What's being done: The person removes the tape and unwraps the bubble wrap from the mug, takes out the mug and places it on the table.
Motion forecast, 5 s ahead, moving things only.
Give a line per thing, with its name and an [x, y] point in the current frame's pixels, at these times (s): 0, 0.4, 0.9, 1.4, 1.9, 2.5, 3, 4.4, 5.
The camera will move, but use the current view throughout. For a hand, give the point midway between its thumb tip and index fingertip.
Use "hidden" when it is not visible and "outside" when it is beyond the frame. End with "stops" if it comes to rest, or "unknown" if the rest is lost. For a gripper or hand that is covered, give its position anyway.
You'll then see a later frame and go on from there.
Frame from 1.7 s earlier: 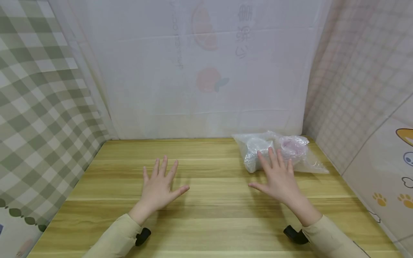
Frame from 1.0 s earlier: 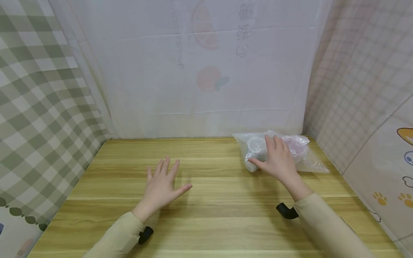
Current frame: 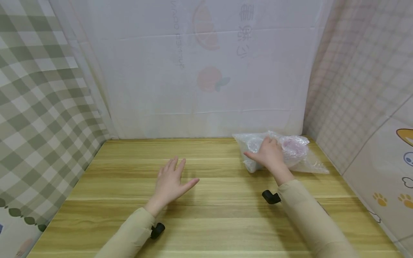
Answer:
light blue mug: [256, 150] [256, 150] [249, 153] [226, 157] [210, 168] [209, 169] [211, 169] stops
clear bubble wrap sheet: [252, 150] [253, 150] [245, 153] [223, 157] [208, 168] [208, 169] [209, 169] [213, 170] [214, 170]
right hand: [262, 148] [260, 149] [253, 148] [232, 152] [214, 163] [212, 163] [219, 161] [222, 165] [222, 165]

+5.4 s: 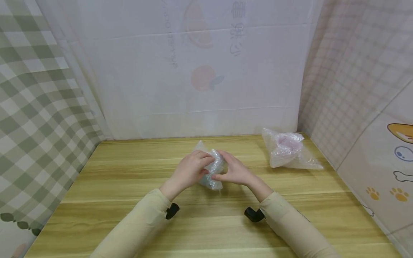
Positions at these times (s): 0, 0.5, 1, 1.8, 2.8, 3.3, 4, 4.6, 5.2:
clear bubble wrap sheet: [210, 169] [210, 169] [210, 170] [210, 172] [206, 171] [205, 170] [200, 166] [197, 165] [197, 164]
left hand: [215, 167] [214, 167] [216, 166] [215, 166] [212, 153] [205, 145] [188, 137] [167, 134] [157, 135]

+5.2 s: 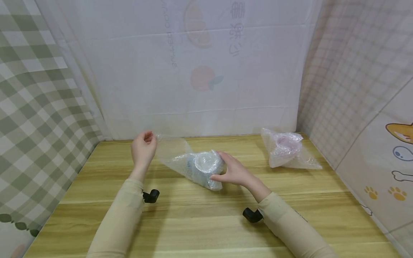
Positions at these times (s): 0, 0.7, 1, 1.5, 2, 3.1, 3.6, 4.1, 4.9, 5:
clear bubble wrap sheet: [196, 164] [198, 166] [200, 168] [202, 168] [204, 169] [207, 171] stops
left hand: [156, 135] [181, 142] [197, 155] [205, 161] [206, 165] stops
right hand: [216, 165] [216, 165] [216, 165] [216, 165] [218, 159] [251, 161] [260, 170] [262, 178] [234, 153] [229, 152]

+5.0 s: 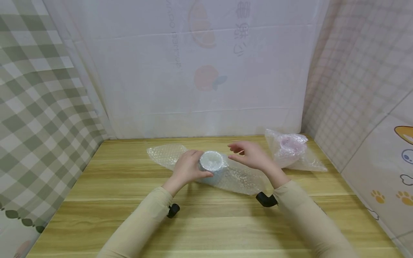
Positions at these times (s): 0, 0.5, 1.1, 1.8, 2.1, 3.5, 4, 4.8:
clear bubble wrap sheet: [211, 174] [212, 174] [210, 173] [210, 173] [210, 174] [210, 184] stops
left hand: [212, 165] [212, 166] [208, 156] [205, 157] [202, 159] [191, 198] [189, 200] [190, 187]
right hand: [232, 153] [225, 156] [224, 158] [224, 158] [224, 158] [225, 158] [224, 157] [228, 167]

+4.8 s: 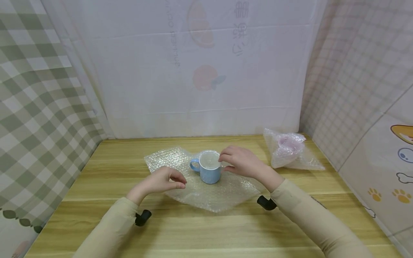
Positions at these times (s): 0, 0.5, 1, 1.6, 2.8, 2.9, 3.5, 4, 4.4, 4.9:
clear bubble wrap sheet: [208, 184] [208, 184] [208, 183] [209, 175] stops
left hand: [189, 187] [193, 170] [195, 166] [196, 162] [188, 171] [186, 174] [185, 178] [186, 181] stops
right hand: [226, 167] [227, 163] [229, 153] [237, 138] [241, 147] [240, 149] [240, 155] [238, 153] [230, 146] [222, 153]

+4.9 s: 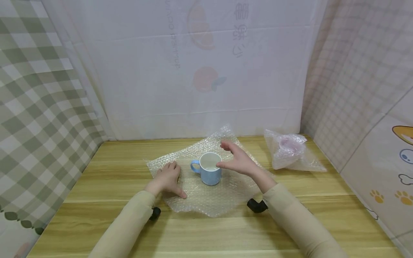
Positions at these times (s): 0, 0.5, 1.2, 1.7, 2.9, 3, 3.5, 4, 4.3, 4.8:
light blue mug: [210, 168] [210, 168] [210, 168] [210, 168] [271, 166] [278, 167] [314, 167] [327, 171] [337, 171] [339, 169]
right hand: [222, 154] [219, 163] [215, 167] [214, 167] [277, 164] [284, 165] [318, 166] [331, 169] [342, 171] [347, 169]

